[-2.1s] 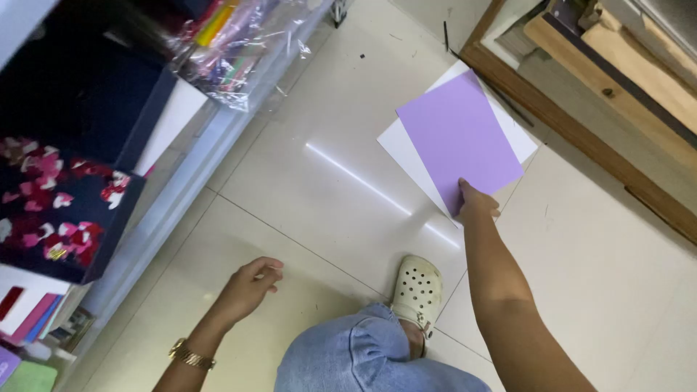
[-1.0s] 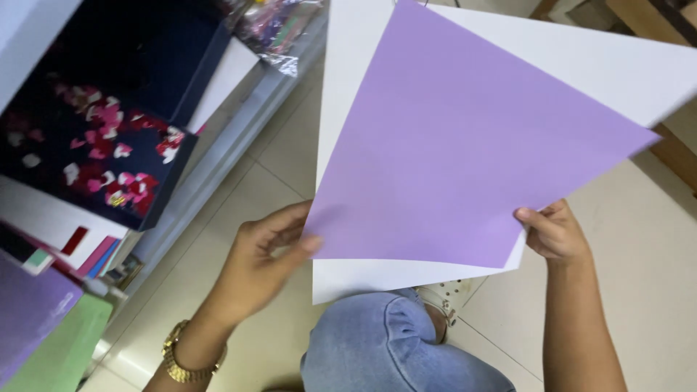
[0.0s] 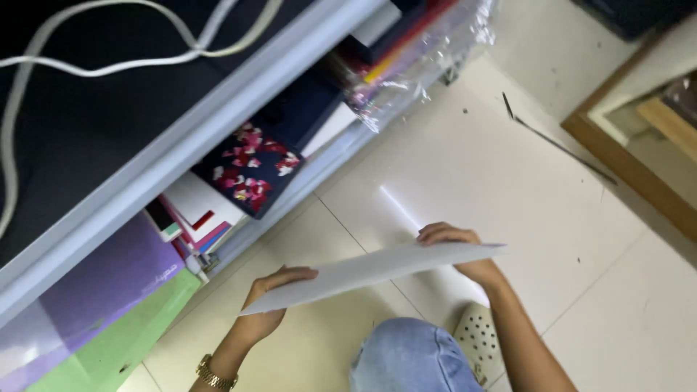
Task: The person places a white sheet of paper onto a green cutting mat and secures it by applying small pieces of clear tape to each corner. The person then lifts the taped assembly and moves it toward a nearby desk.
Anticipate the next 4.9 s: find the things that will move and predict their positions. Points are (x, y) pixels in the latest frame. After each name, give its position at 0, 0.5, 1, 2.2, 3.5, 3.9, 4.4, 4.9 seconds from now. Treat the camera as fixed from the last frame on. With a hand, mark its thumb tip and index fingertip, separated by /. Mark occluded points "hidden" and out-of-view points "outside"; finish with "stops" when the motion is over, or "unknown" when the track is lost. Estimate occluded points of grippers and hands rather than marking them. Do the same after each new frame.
purple sheet of paper: (381, 265) (304, 280) (316, 287) hidden hidden hidden hidden hidden
white sheet of paper: (372, 271) (322, 265) (334, 272) outside hidden hidden hidden hidden
left hand: (291, 287)/(314, 275) (269, 297)/(276, 287) (280, 303)/(285, 293) outside unknown
right hand: (443, 257)/(424, 246) (383, 249)/(377, 249) (377, 259)/(376, 260) unknown

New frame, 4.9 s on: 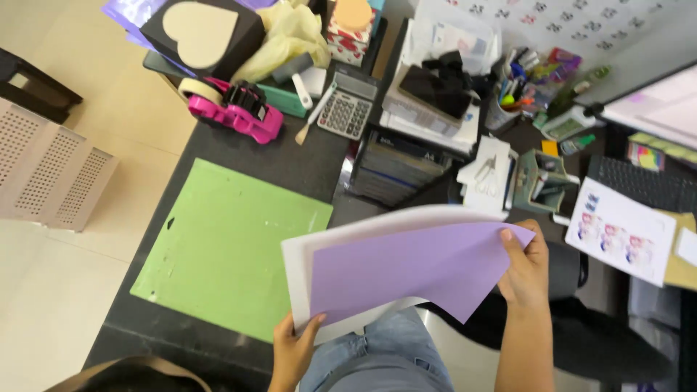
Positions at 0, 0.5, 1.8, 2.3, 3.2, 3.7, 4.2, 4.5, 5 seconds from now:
purple sheet of paper: (419, 267) (460, 48) (285, 143) (285, 143) hidden hidden hidden hidden hidden
white sheet of paper: (397, 250) (272, 212) (254, 237) (186, 182) (238, 234) stops
left hand: (322, 317)/(317, 320) (283, 259)/(270, 260) (233, 319)/(213, 314) (167, 298)/(158, 290) (193, 301)/(180, 299) (196, 291)/(183, 290) stops
right hand: (508, 231)/(515, 240) (530, 84)/(525, 78) (240, 166)/(214, 115) (223, 108)/(213, 119) (270, 188)/(265, 181) stops

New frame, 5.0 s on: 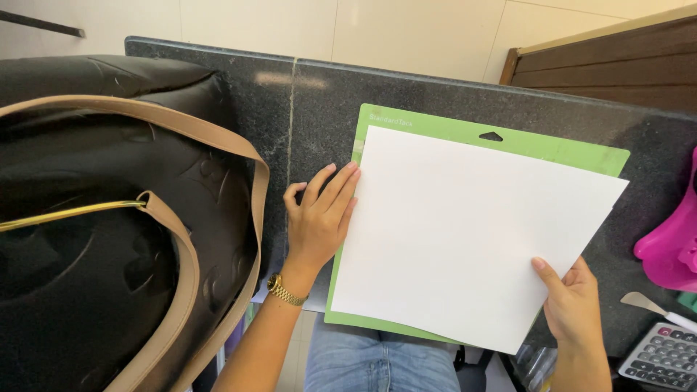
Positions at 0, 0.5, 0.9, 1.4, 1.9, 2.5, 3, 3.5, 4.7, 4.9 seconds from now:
right hand: (539, 260)/(547, 239) (538, 260)/(545, 239) (539, 261)/(547, 242) (537, 261)/(547, 239) (536, 261)/(547, 240) (535, 261)/(549, 237) (533, 259)/(542, 240) (533, 258)/(547, 246) (531, 253)/(556, 223) (531, 253)/(556, 223)

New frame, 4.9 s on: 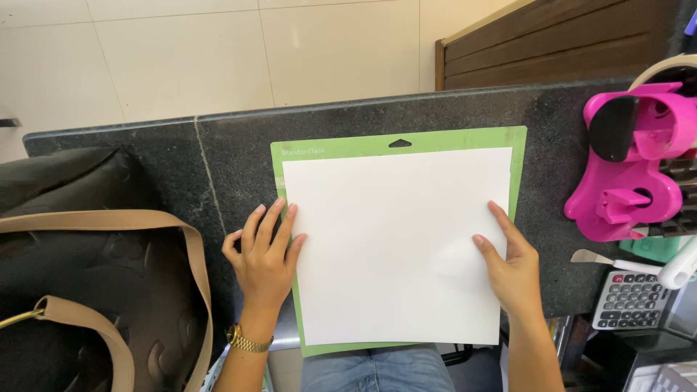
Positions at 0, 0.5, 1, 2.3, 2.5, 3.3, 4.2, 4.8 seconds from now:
left hand: (303, 233)/(296, 210) (305, 233)/(297, 210) (305, 234)/(298, 210) (304, 229)/(301, 204) (304, 228)/(299, 203) (305, 230)/(300, 205) (402, 297)/(378, 262) (345, 275)/(302, 255)
right hand: (478, 237)/(493, 203) (482, 235)/(497, 204) (484, 233)/(501, 200) (298, 224)/(303, 181) (357, 205)/(376, 162) (377, 288)/(381, 255) (428, 317)/(424, 329) (361, 264)/(348, 235)

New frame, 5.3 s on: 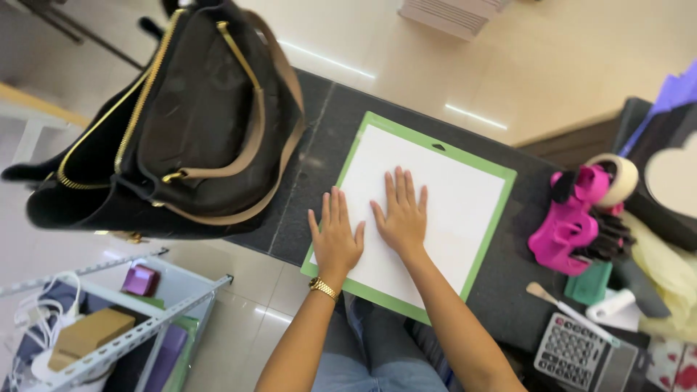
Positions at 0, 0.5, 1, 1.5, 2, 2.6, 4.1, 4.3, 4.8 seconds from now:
small piece of tape: hidden hidden hidden hidden (468, 259) (415, 290) (388, 267) (391, 263) (406, 272)
small piece of tape: hidden hidden hidden hidden hidden hidden (331, 234) (333, 225) (367, 231)
left hand: (364, 223)/(342, 193) (365, 224)/(344, 195) (361, 226)/(336, 198) (361, 232)/(337, 204) (366, 245)/(356, 219) (403, 299)/(406, 296) (363, 291)/(336, 225) (381, 298)/(332, 219) (398, 281)/(370, 226)
right hand: (372, 203)/(387, 175) (571, 280)/(599, 275) (578, 268)/(583, 261) unknown

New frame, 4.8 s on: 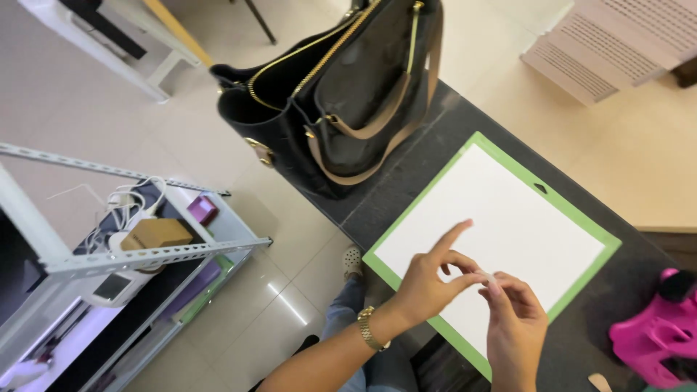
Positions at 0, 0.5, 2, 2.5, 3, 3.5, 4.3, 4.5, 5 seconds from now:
small piece of tape: (488, 279) (489, 277) (625, 273) (604, 277) (597, 280) (592, 251) (601, 243) (597, 248) hidden
small piece of tape: (469, 223) (477, 228) (529, 205) (589, 208) (585, 212) (600, 220) (601, 220) (585, 203) (566, 195)
small piece of tape: hidden hidden (539, 214) (616, 231) (590, 227) (593, 225) (597, 223) (598, 222) (586, 228)
left hand: (484, 280)/(473, 220) (483, 275)/(479, 229) (551, 262)/(524, 206) (615, 280)/(586, 206) (591, 265)/(589, 209) (591, 257)/(610, 218) (586, 255)/(610, 222) (582, 237)/(587, 200) (565, 232)/(564, 193)
right hand: (494, 286)/(494, 285) (492, 282)/(498, 277) (626, 276)/(631, 275) (604, 279)/(659, 270) (602, 279)/(608, 278) (597, 254)/(602, 255) (601, 247)/(628, 253) (615, 250)/(640, 250) (585, 231)/(586, 226)

